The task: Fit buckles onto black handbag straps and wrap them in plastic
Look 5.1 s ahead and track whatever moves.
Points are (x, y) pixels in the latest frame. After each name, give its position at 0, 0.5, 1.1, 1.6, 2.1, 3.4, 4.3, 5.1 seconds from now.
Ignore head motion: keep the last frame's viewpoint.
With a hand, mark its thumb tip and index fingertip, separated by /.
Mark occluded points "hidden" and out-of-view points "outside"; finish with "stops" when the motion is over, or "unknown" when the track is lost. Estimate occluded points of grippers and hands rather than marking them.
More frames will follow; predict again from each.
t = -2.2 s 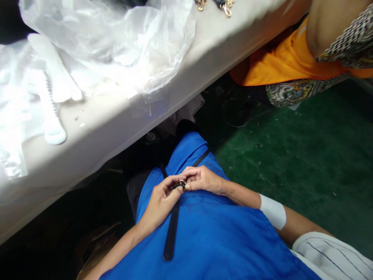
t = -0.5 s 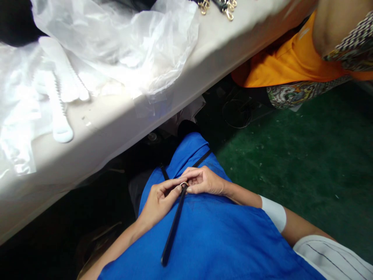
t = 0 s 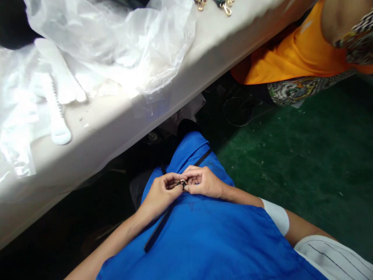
black strap with gold buckle: (182, 184) (182, 185) (181, 189) (180, 188) (179, 187) (178, 189) (178, 190) (172, 177)
left hand: (186, 187)/(187, 181) (186, 189)/(186, 180) (185, 192)/(186, 186) (183, 190)/(184, 183) (183, 190)/(183, 183) (179, 192)/(182, 184) (179, 193)/(183, 184) (172, 176)/(173, 171)
right hand: (184, 191)/(178, 182) (186, 191)/(178, 181) (186, 194)/(177, 185) (184, 192)/(176, 184) (185, 191)/(176, 182) (181, 193)/(176, 185) (181, 193)/(177, 185) (175, 179)/(170, 169)

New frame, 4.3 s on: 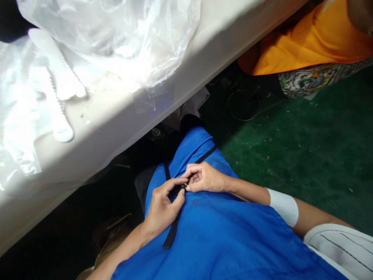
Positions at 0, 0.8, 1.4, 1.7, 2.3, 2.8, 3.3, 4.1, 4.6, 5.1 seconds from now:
black strap with gold buckle: (183, 187) (176, 174) (181, 170) (182, 171) (182, 173) (178, 174) (180, 176) (183, 183) stops
left hand: (184, 190)/(188, 181) (177, 173)/(178, 168) (184, 170)/(183, 164) (186, 171)/(184, 166) (185, 173)/(183, 169) (177, 170)/(181, 169) (186, 179)/(183, 172) (185, 185)/(183, 181) stops
right hand: (186, 190)/(182, 182) (179, 175)/(174, 166) (186, 172)/(184, 171) (186, 167)/(188, 171) (185, 175)/(186, 178) (185, 180)/(181, 177) (184, 176)/(179, 167) (186, 186)/(184, 183) (186, 188)/(183, 184) (187, 190)/(184, 186)

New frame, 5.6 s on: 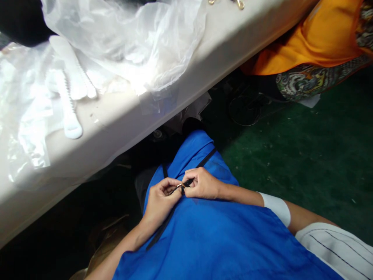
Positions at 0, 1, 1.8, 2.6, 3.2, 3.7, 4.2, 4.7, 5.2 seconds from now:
black strap with gold buckle: (182, 186) (179, 188) (172, 187) (185, 171) (186, 172) (183, 176) (182, 176) (180, 175) (187, 173)
left hand: (184, 189)/(182, 186) (178, 192)/(179, 189) (168, 184)/(173, 184) (188, 171)/(185, 171) (189, 173)/(186, 169) (183, 177)/(184, 178) (182, 179)/(185, 178) (181, 176)/(182, 180) (188, 175)/(190, 176)
right hand: (184, 192)/(183, 189) (182, 195)/(180, 190) (176, 192)/(176, 188) (191, 174)/(187, 172) (192, 170)/(191, 178) (187, 178)/(187, 180) (186, 177)/(186, 182) (184, 177)/(185, 178) unknown

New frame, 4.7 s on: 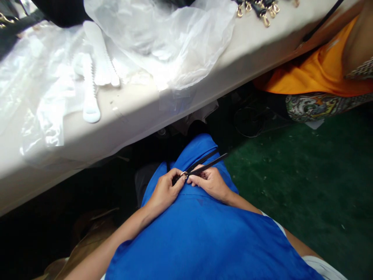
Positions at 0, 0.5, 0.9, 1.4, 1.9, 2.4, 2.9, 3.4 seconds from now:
black strap with gold buckle: (185, 175) (193, 173) (194, 179) (193, 177) (190, 175) (190, 181) (189, 185) (186, 186)
left hand: (187, 176)/(186, 180) (194, 176)/(195, 178) (196, 181)/(196, 181) (195, 178)/(194, 181) (192, 177)/(190, 181) (192, 181)/(192, 183) (191, 188)/(189, 185) (188, 192)/(188, 185)

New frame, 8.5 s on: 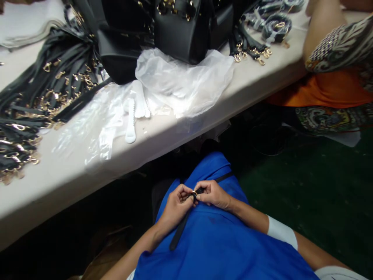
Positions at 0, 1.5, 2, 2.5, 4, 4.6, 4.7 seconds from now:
black strap with gold buckle: (194, 195) hidden hidden (187, 193) (186, 186) (198, 187) (199, 187)

